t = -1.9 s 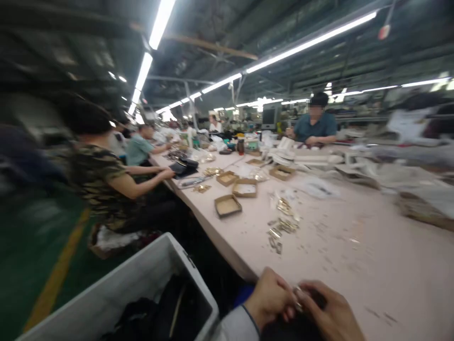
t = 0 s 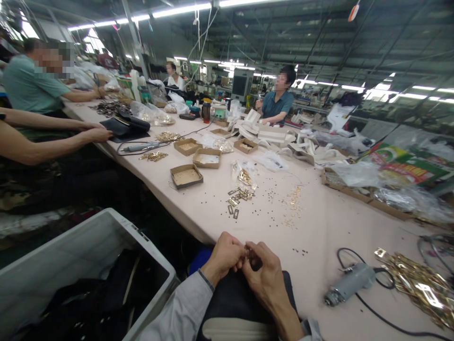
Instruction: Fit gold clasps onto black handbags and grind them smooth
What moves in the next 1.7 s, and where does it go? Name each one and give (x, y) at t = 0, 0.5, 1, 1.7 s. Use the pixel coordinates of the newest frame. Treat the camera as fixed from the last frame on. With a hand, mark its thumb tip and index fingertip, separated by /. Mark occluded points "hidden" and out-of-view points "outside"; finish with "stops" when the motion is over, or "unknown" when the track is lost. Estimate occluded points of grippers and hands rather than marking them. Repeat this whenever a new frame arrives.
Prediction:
left hand: (245, 254)/(245, 260) (245, 254)/(247, 261) (249, 253)/(248, 261) (255, 253)/(249, 260)

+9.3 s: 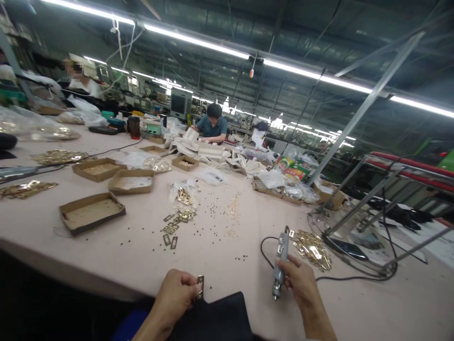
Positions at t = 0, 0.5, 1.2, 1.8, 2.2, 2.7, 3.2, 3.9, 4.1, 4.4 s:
black and beige handbag: (214, 322) (215, 317) (224, 301) (220, 307) (220, 306) (219, 307) (207, 339) outside stops
grey corded rotary tool: (281, 262) (270, 215) (262, 214) (254, 211) (253, 212) (254, 211) (236, 226) (227, 232) stops
right hand: (277, 255)/(283, 254) (264, 215)/(264, 214) (255, 210)/(259, 213) (243, 214)/(256, 206) (241, 214)/(254, 206) (243, 214)/(256, 206) (232, 228)/(238, 217) (223, 236)/(228, 222) stops

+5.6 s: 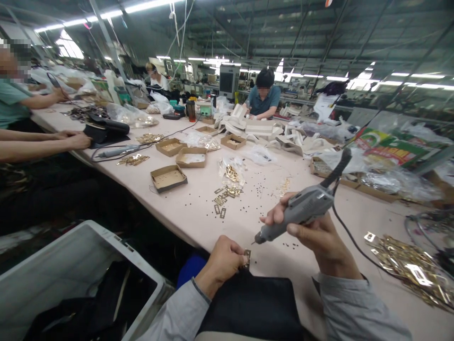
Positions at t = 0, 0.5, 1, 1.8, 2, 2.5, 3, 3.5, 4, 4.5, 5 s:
black and beige handbag: (248, 309) (259, 289) (259, 287) (259, 290) (258, 289) (259, 289) (259, 290) (257, 290) (253, 301) (255, 305) (254, 306)
grey corded rotary tool: (297, 212) (328, 207) (319, 205) (314, 205) (315, 205) (317, 205) (320, 205) (315, 206) (335, 229) (339, 230) (327, 226)
right hand: (291, 228)/(285, 202) (328, 202)/(333, 202) (315, 200)/(324, 201) (310, 199)/(320, 201) (310, 199)/(321, 201) (312, 199)/(322, 202) (316, 199)/(325, 201) (315, 201)/(320, 201) (334, 224)/(341, 225) (337, 224)/(343, 224) (326, 221)/(332, 217)

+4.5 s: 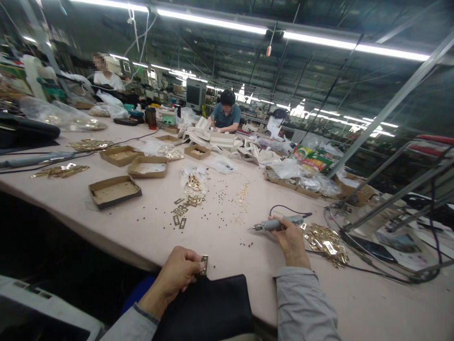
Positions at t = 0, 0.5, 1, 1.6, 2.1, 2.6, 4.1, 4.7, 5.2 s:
black and beige handbag: (209, 310) (208, 312) (207, 312) (207, 312) (202, 334) (199, 338) stops
grey corded rotary tool: (279, 224) (270, 221) (270, 220) (272, 220) (248, 236) (239, 240) stops
left hand: (205, 265)/(202, 269) (205, 265)/(201, 269) (204, 265)/(201, 270) (204, 266)/(200, 270) (201, 268)/(200, 271) (200, 271)/(199, 271) (201, 280)/(202, 273) stops
right hand: (278, 219)/(282, 218) (269, 217)/(274, 213) (268, 217)/(273, 213) (270, 217)/(275, 212) (250, 232)/(252, 224) (241, 238)/(242, 227) stops

